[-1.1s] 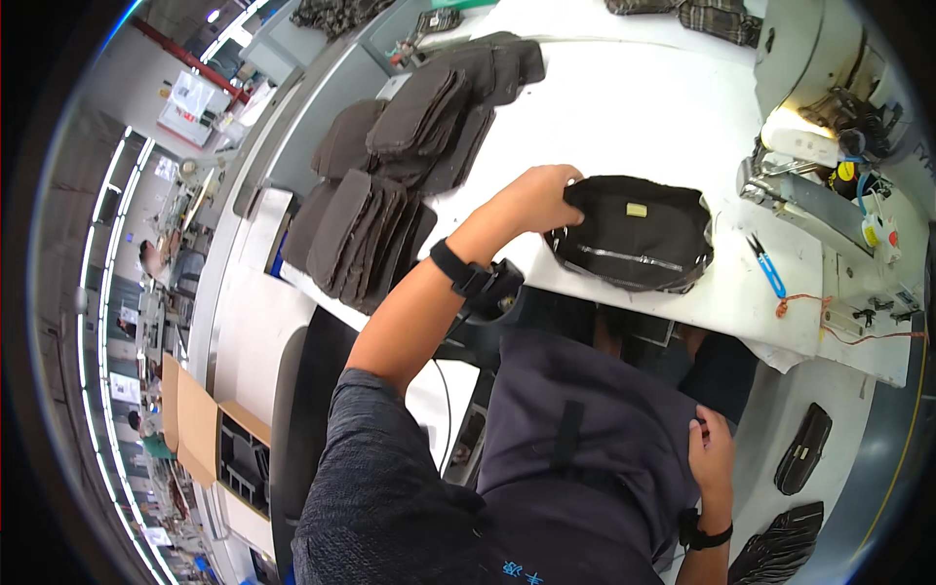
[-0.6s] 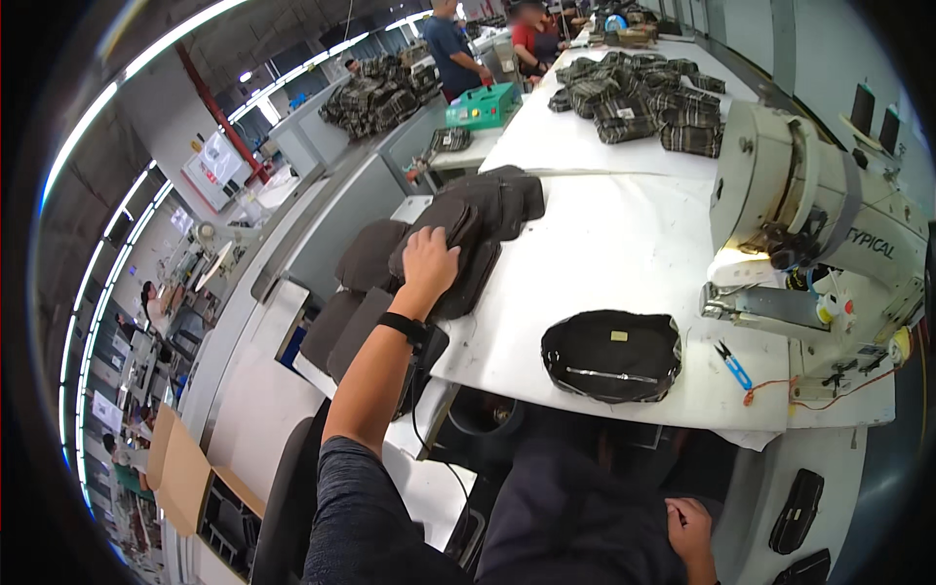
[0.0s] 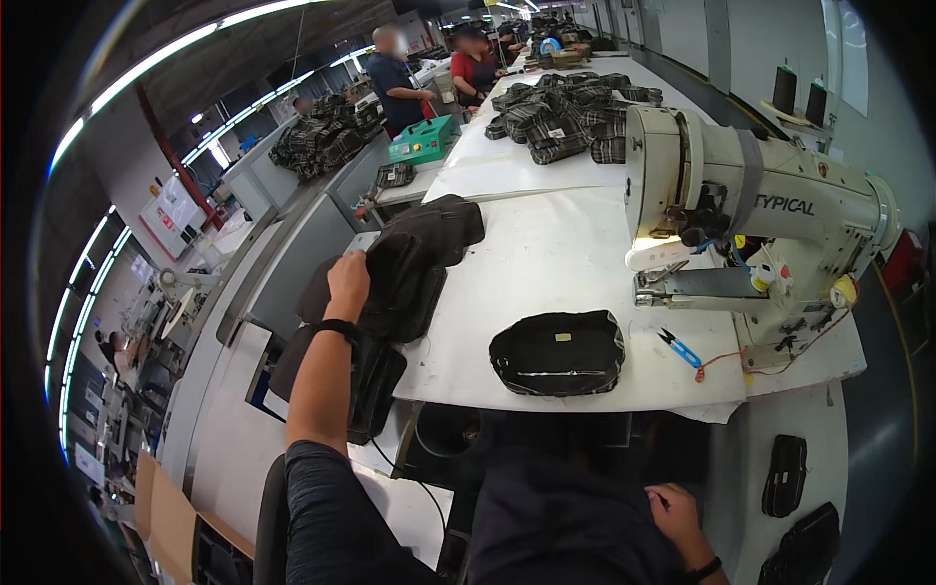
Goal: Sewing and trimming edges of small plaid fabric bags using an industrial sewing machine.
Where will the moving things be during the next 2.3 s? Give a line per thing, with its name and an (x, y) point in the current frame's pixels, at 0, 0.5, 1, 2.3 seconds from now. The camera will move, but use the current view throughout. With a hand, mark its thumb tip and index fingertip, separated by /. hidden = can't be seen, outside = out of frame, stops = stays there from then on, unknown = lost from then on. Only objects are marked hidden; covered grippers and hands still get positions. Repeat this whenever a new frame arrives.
open black-lined bag body: (557, 352) (557, 352) (557, 352) (551, 437)
plaid bag panel with white label: (386, 263) (504, 428) (567, 433) (557, 372)
left hand: (361, 259)/(361, 261) (481, 386)/(471, 373) (547, 418)/(551, 407) (551, 353)/(545, 350)
right hand: (653, 494)/(649, 490) (625, 469)/(629, 439) (593, 429)/(593, 430) (587, 357)/(599, 356)

